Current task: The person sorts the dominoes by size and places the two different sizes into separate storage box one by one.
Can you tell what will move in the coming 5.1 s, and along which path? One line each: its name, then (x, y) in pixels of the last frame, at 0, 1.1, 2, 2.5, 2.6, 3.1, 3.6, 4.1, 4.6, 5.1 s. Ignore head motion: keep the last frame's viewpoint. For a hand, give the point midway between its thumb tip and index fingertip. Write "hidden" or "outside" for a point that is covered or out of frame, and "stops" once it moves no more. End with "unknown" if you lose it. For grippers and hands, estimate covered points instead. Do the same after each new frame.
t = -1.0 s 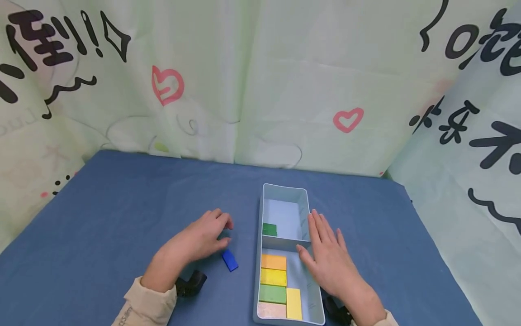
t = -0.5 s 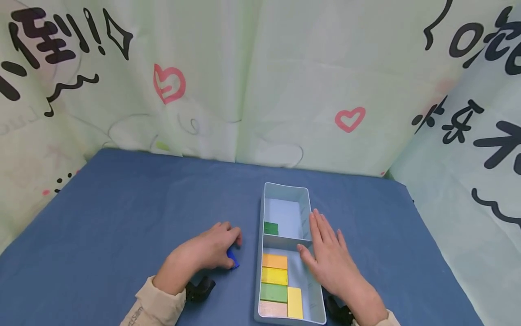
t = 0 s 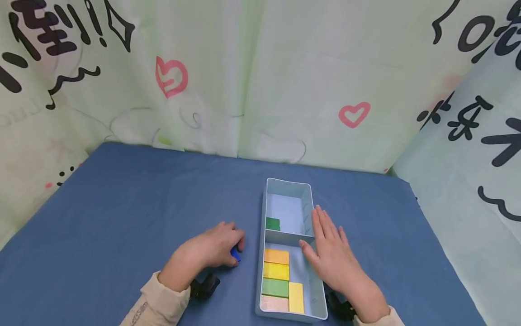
small blue domino: (235, 254) (237, 255) (240, 251) (241, 248) (241, 248) (241, 245) (242, 244) (243, 242) (247, 237) (255, 227)
left hand: (244, 257) (245, 259) (250, 254) (254, 249) (254, 248) (253, 248) (252, 246) (253, 244) (259, 237) (266, 228)

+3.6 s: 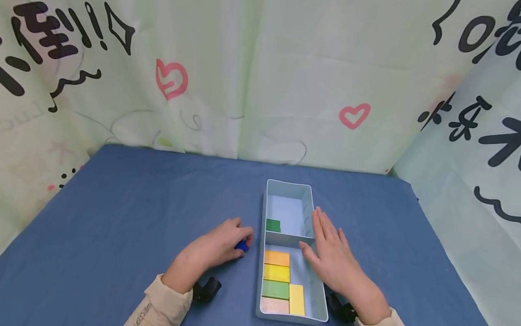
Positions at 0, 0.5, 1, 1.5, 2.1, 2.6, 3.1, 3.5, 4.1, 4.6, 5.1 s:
small blue domino: (242, 245) (243, 244) (247, 239) (255, 229) (267, 225) (276, 221) hidden hidden hidden hidden hidden
left hand: (252, 248) (253, 246) (260, 239) (266, 229) (275, 223) (283, 217) (294, 212) (297, 207) (295, 218) (291, 221) (292, 216)

